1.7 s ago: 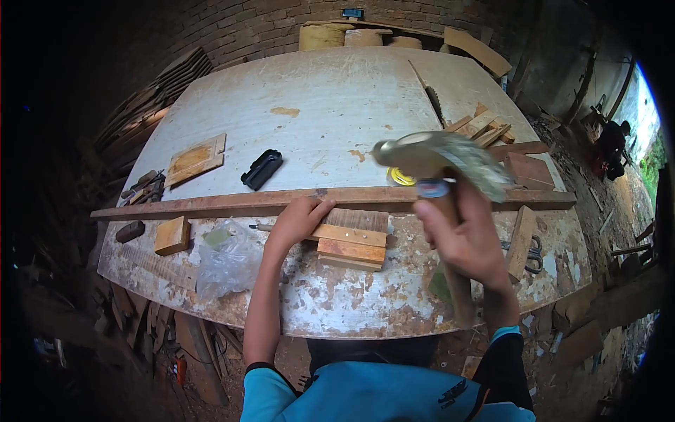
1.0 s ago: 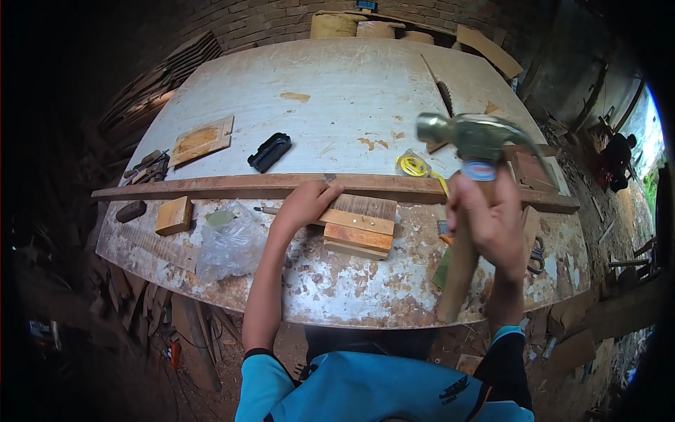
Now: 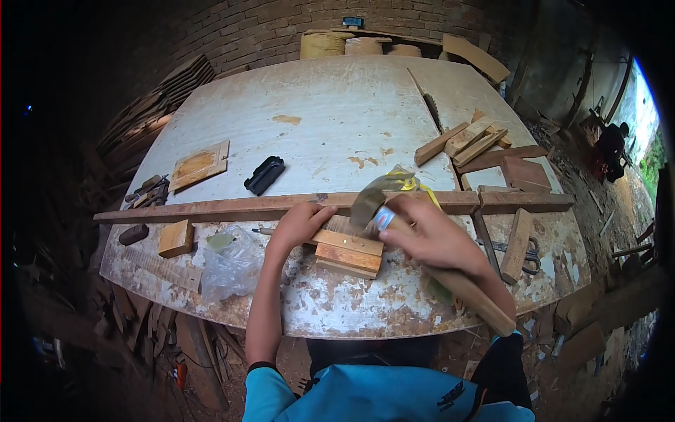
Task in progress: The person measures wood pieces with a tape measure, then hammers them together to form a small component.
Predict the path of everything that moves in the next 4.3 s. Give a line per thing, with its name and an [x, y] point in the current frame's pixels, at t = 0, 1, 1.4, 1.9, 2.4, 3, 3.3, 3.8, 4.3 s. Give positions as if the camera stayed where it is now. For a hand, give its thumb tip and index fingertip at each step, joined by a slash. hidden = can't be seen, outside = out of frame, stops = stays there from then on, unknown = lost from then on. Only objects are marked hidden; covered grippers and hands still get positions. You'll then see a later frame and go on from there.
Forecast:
claw hammer with wooden handle: [411, 241] [443, 226] [439, 235] [400, 248] [407, 249] [408, 239] [403, 255] [404, 251] [410, 251]
left hand: [335, 210]/[322, 220] [367, 237]/[347, 234] [342, 266]/[345, 209] [341, 264]/[343, 211] [345, 258]/[331, 210] [344, 257]/[333, 206] stops
right hand: [382, 233]/[383, 209] [412, 205]/[426, 190] [416, 228]/[418, 201] [372, 236]/[371, 213] [378, 231]/[383, 224] [382, 230]/[385, 217] [373, 230]/[380, 233] [376, 233]/[380, 225] [375, 228]/[382, 222]

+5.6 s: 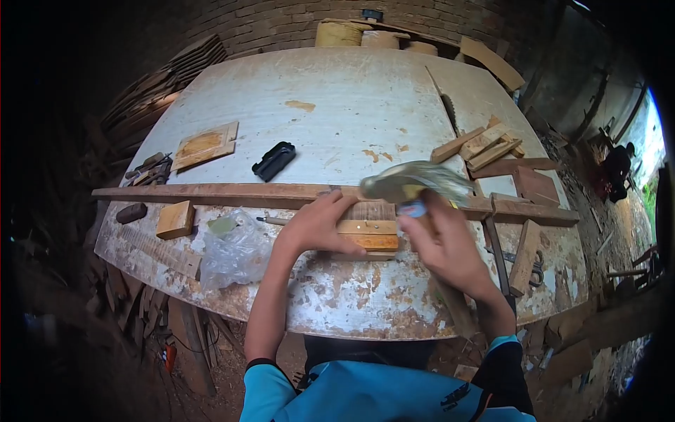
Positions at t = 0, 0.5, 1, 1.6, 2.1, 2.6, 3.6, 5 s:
claw hammer with wooden handle: [426, 234] [420, 239] [414, 256] [432, 244] [423, 246] [436, 243] [438, 236] [438, 236]
layered wooden block assembly: [366, 231] [367, 234] [359, 238] [368, 234] [371, 233] [380, 233] [376, 232] [351, 203]
left hand: [360, 255]/[352, 199] [361, 255]/[354, 200] [360, 256]/[355, 201] [360, 255]/[356, 202] [364, 255]/[361, 203] [367, 260]/[370, 205] [376, 261]/[382, 210] [368, 223]/[334, 174]
right hand: [399, 221]/[402, 200] [395, 227]/[396, 210] [390, 235]/[388, 214] [412, 223]/[406, 204] [398, 215]/[398, 208] [426, 198]/[434, 202] [475, 279]/[482, 263] [370, 206]/[361, 143]

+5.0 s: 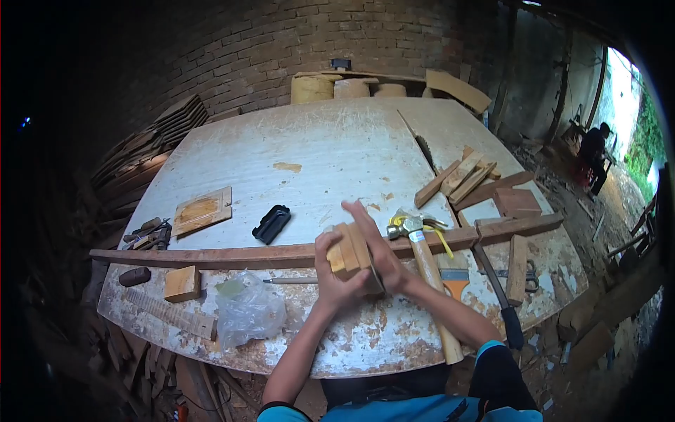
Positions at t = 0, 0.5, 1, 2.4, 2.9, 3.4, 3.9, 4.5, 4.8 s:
layered wooden block assembly: [351, 256] [349, 252] [339, 246] [358, 250] [346, 251] [346, 250] [337, 251] [334, 258] [339, 253]
left hand: [369, 271]/[333, 233] [373, 269]/[336, 240] [357, 253]/[327, 228] [371, 264]/[342, 230] [367, 274]/[332, 237] [369, 272]/[333, 239] [364, 274]/[324, 246] stops
right hand: [371, 258]/[355, 204] [376, 242]/[354, 203] [364, 239]/[335, 193] [378, 202]/[359, 217] [357, 200]/[347, 216] [373, 244]/[353, 230] [385, 259]/[346, 218] stops

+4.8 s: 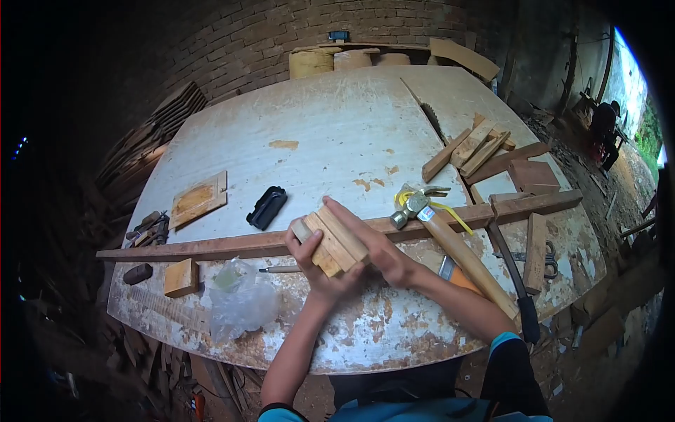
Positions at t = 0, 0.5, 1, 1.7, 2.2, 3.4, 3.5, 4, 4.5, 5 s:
layered wooden block assembly: [331, 242] [339, 243] [334, 240] [329, 243] [332, 244] [343, 244] [344, 244] [347, 240] [343, 240] [333, 255]
green sandpaper sheet: hidden hidden hidden [346, 248] hidden [337, 213] [339, 212] [351, 206] [339, 221] [326, 236]
left hand: [365, 264]/[316, 236] [372, 265]/[325, 233] [362, 272]/[320, 235] [365, 267]/[322, 230] [369, 268]/[327, 233] [367, 270]/[338, 230] [367, 272]/[337, 231] [371, 270]/[340, 228] [364, 276]/[339, 228] [321, 252]/[324, 207]
right hand: [378, 252]/[337, 199] [388, 251]/[332, 199] [359, 236]/[335, 204] [360, 249]/[328, 210] [342, 256]/[319, 201] [333, 227]/[316, 186] [334, 229]/[312, 190] [343, 219]/[324, 184] [343, 218]/[317, 188] [328, 249]/[306, 215]

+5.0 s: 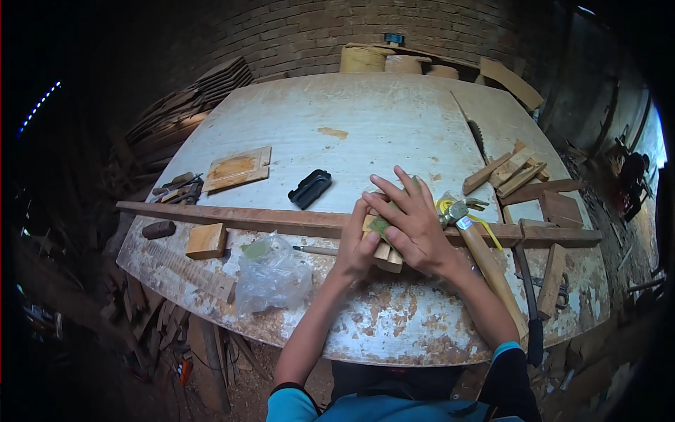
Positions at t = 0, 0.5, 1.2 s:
green sandpaper sheet: [384, 220] [395, 210] [389, 225]
left hand: [378, 234]/[380, 195] [359, 232]/[374, 190] [364, 232]/[376, 188]
right hand: [384, 233]/[367, 198] [382, 238]/[365, 205] [371, 257]/[352, 231]

